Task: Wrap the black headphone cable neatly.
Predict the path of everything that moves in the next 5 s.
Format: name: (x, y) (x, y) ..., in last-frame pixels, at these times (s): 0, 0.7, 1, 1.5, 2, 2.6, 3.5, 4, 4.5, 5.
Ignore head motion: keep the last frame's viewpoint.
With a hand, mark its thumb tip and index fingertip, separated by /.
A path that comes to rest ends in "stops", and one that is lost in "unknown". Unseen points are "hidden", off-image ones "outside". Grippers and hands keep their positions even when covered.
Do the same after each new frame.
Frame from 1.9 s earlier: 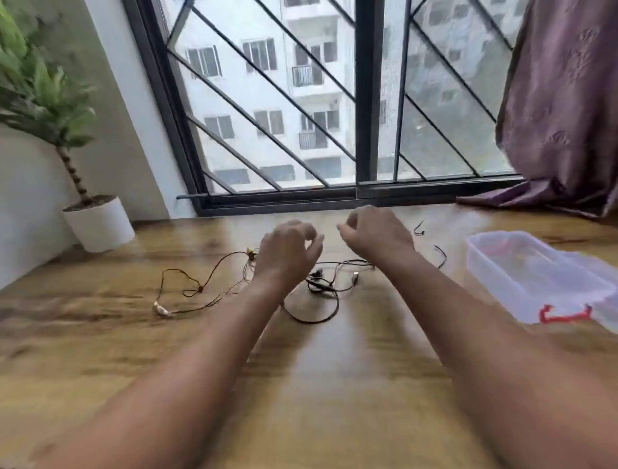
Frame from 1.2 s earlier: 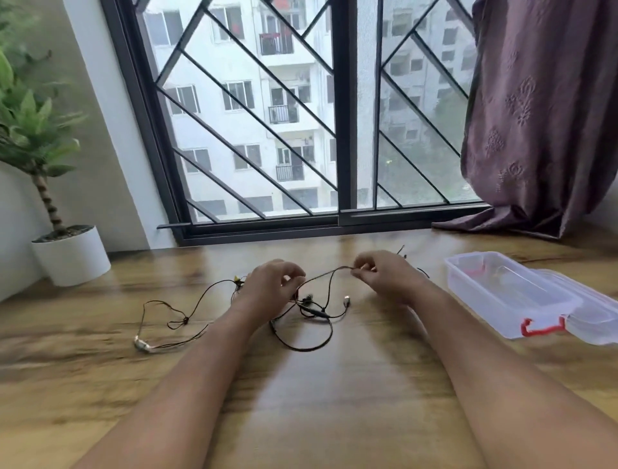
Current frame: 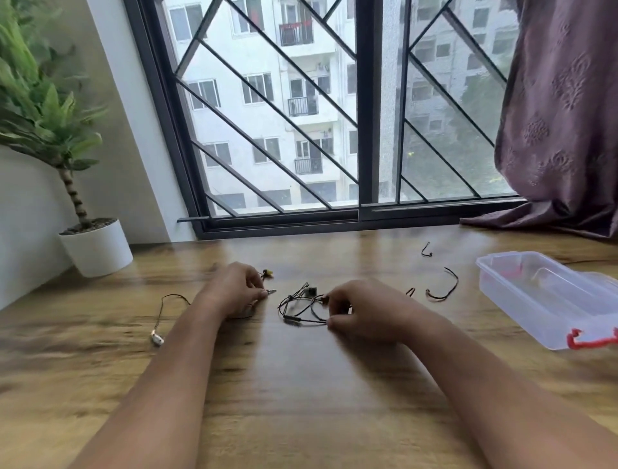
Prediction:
black wired earphones: (307, 307) (329, 297) (334, 281) (338, 288) (333, 297) (332, 299) (336, 299) (333, 307) stops
left hand: (265, 293)/(263, 290) (298, 289)/(303, 287) (299, 250)/(304, 242) (313, 242)/(317, 242) (320, 256)/(318, 255) (324, 258)/(327, 257) (327, 263)/(328, 263) (323, 268)/(329, 270) stops
right hand: (327, 323)/(336, 320) (352, 285)/(365, 278) (342, 252)/(349, 244) (337, 247)/(328, 247) (328, 260)/(327, 263) (331, 258)/(332, 265) (335, 258)/(335, 258) (333, 268)/(330, 264) (337, 263)/(335, 262) (338, 263)/(334, 262)

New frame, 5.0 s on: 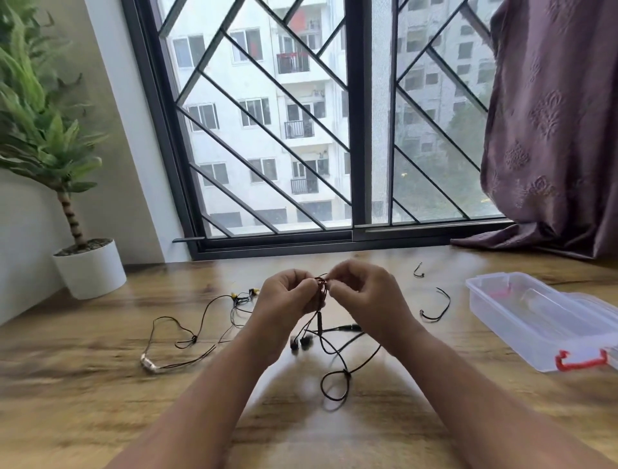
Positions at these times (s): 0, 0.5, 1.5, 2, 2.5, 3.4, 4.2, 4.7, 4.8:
black wired earphones: (325, 326) (324, 325) (329, 325) (342, 319) (346, 318) (379, 322) (341, 325) (343, 294) (345, 292)
left hand: (314, 287)/(319, 290) (312, 286)/(313, 284) (313, 288)/(322, 284) (315, 269)/(317, 270) (291, 271)/(303, 269) (333, 294)/(329, 289) (301, 264)/(307, 269) (283, 269)/(291, 276) (281, 271)/(288, 277)
right hand: (331, 285)/(326, 283) (322, 282)/(324, 284) (338, 270)/(335, 265) (346, 251)/(344, 248) (368, 256)/(358, 238) (383, 262)/(371, 224) (332, 323)/(327, 301) (364, 250)/(365, 249) (378, 235)/(374, 236)

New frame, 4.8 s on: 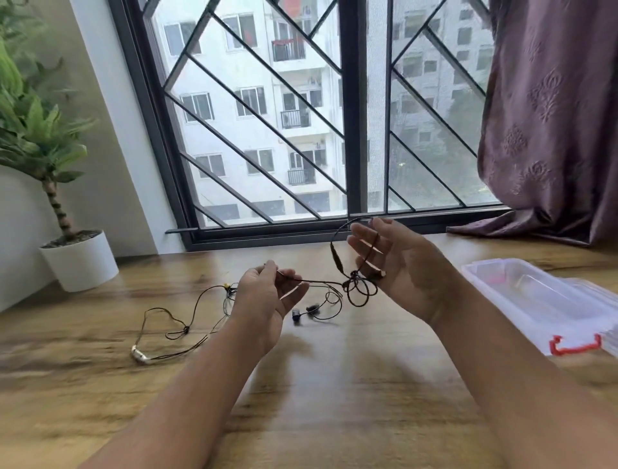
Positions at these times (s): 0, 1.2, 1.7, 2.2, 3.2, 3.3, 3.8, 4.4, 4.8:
black wired earphones: (338, 280) (333, 312) (347, 308) (345, 309) stops
left hand: (273, 260)/(281, 266) (283, 249)/(289, 257) (326, 280)/(332, 279) (323, 281)/(326, 283) (316, 275)/(317, 277) (321, 273)/(321, 276) (320, 274)/(323, 277) (319, 279)/(320, 278) (315, 287)/(317, 291)
right hand: (370, 221)/(367, 223) (319, 325)/(321, 315) (332, 286)/(335, 282) (328, 283)/(330, 280) (328, 276)/(326, 276) (330, 274)/(327, 272) (331, 272)/(324, 267) (322, 281)/(320, 278) (327, 271)/(326, 268)

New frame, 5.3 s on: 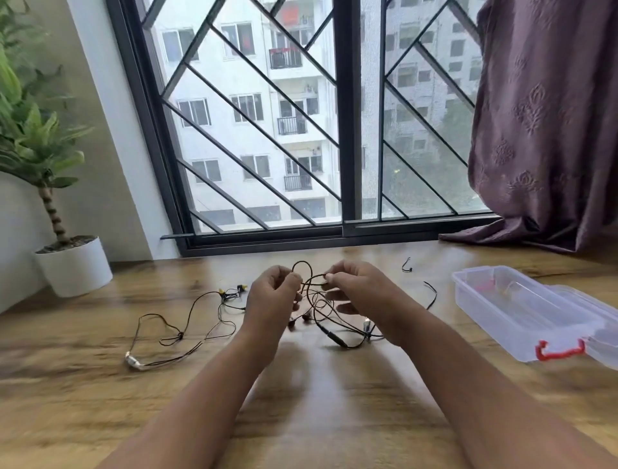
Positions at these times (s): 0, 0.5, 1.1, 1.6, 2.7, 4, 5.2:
black wired earphones: (323, 308) (322, 314) (319, 295) (331, 303) (338, 308) (319, 314) (315, 316)
left hand: (296, 278)/(299, 285) (303, 261)/(303, 260) (267, 264)/(274, 273) (339, 296)/(333, 275) (348, 309)/(352, 308) (309, 270)/(314, 277) (318, 291)/(317, 291)
right hand: (325, 277)/(321, 280) (308, 292)/(309, 299) (353, 262)/(348, 259) (343, 286)/(329, 264) (363, 246)/(358, 244) (324, 285)/(316, 278) (323, 290)/(320, 289)

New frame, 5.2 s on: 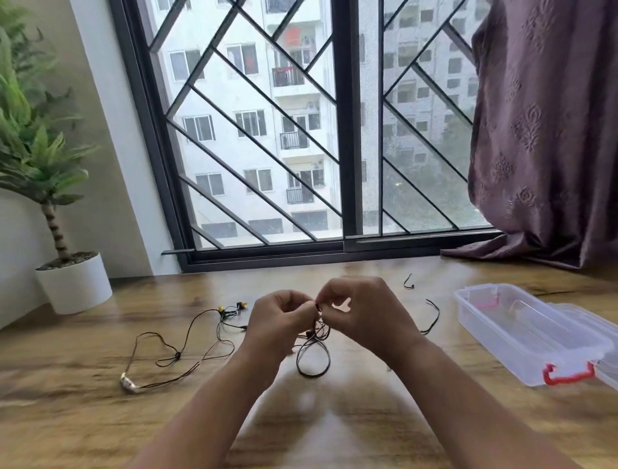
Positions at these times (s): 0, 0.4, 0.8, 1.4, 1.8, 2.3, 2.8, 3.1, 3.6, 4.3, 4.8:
black wired earphones: (315, 336) (316, 331) (315, 332) (316, 333) (315, 332) (306, 326) (308, 329) (309, 330) (320, 330) (317, 347) (315, 348)
left hand: (317, 310)/(317, 310) (310, 300)/(311, 304) (307, 300)/(309, 304) (317, 301)/(319, 300) (317, 308)/(316, 299) (283, 288)/(286, 292) (282, 265)/(284, 268) (246, 257)/(250, 266) (300, 290)/(287, 268) (296, 277)/(304, 282) (295, 275)/(300, 280)
right hand: (323, 309)/(320, 308) (323, 300)/(320, 297) (322, 295)/(321, 297) (321, 298)/(321, 300) (330, 293)/(320, 292) (308, 312)/(312, 324) (329, 289)/(334, 298) (382, 252)/(378, 266) (361, 262)/(347, 255) (312, 302)/(301, 327) (314, 297)/(286, 340)

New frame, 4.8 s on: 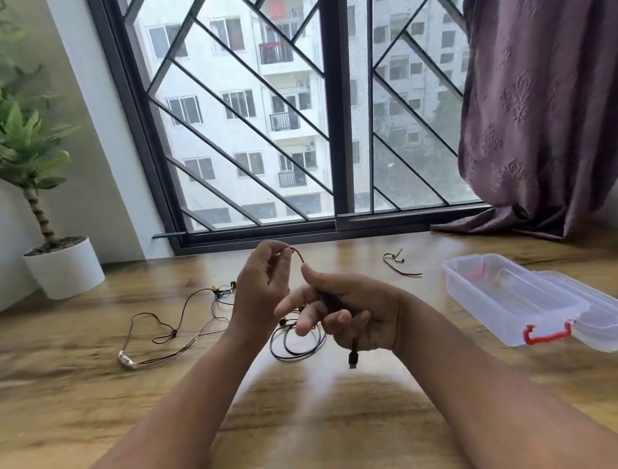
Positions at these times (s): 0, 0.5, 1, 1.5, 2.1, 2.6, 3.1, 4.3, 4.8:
black wired earphones: (307, 319) (342, 282) (348, 286) (310, 302) (325, 286) (360, 289) (360, 282) (362, 263) (360, 277)
left hand: (286, 250)/(291, 255) (345, 302)/(355, 296) (335, 283)/(343, 280) (274, 245)/(293, 250) (315, 279)/(313, 287) (361, 323)/(366, 319) (338, 283)/(338, 287) (343, 307)/(349, 310) (338, 283)/(337, 288)
right hand: (304, 269)/(278, 312) (380, 198)/(347, 191) (363, 216)/(331, 234) (304, 263)/(304, 316) (360, 213)/(363, 231) (414, 214)/(393, 209) (353, 227)/(338, 248) (391, 201)/(368, 190) (357, 226)/(334, 241)

